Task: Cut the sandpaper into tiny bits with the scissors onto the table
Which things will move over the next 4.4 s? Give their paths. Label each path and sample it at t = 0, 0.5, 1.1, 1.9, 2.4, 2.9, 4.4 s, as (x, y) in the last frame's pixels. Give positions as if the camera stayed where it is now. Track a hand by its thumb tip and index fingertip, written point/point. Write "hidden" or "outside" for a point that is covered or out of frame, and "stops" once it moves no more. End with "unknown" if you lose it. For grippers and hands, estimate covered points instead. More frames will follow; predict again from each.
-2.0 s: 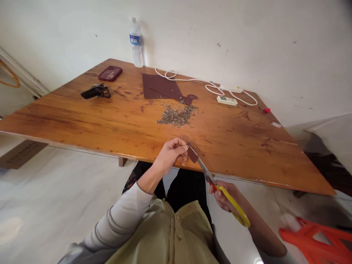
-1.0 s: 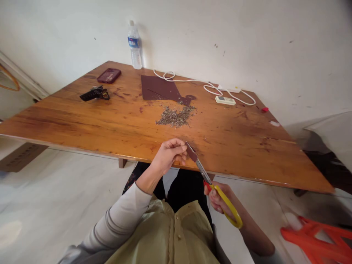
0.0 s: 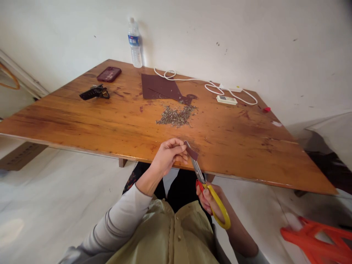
small maroon sandpaper piece with green backing: (192, 152) (193, 154) (192, 151) (189, 142) (183, 143) (178, 141) (186, 151)
left hand: (192, 147)/(183, 150) (193, 147)/(185, 151) (191, 146)/(183, 148) (187, 140)/(179, 143) (187, 144)/(178, 147) (179, 142)/(176, 139) (176, 151)/(181, 152)
right hand: (202, 187)/(197, 196) (200, 185)/(193, 193) (198, 184)/(192, 193) (202, 187)/(194, 190) (206, 189)/(191, 191) (203, 185)/(189, 190) (200, 185)/(189, 194)

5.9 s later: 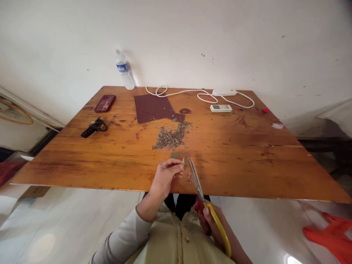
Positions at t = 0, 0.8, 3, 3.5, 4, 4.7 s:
narrow greenish sandpaper strip: (183, 163) (187, 170) stops
left hand: (187, 166)/(182, 165) (191, 169)/(183, 170) (189, 173)/(184, 174) stops
right hand: (203, 203)/(195, 213) (200, 206)/(195, 213) (199, 203)/(187, 209) stops

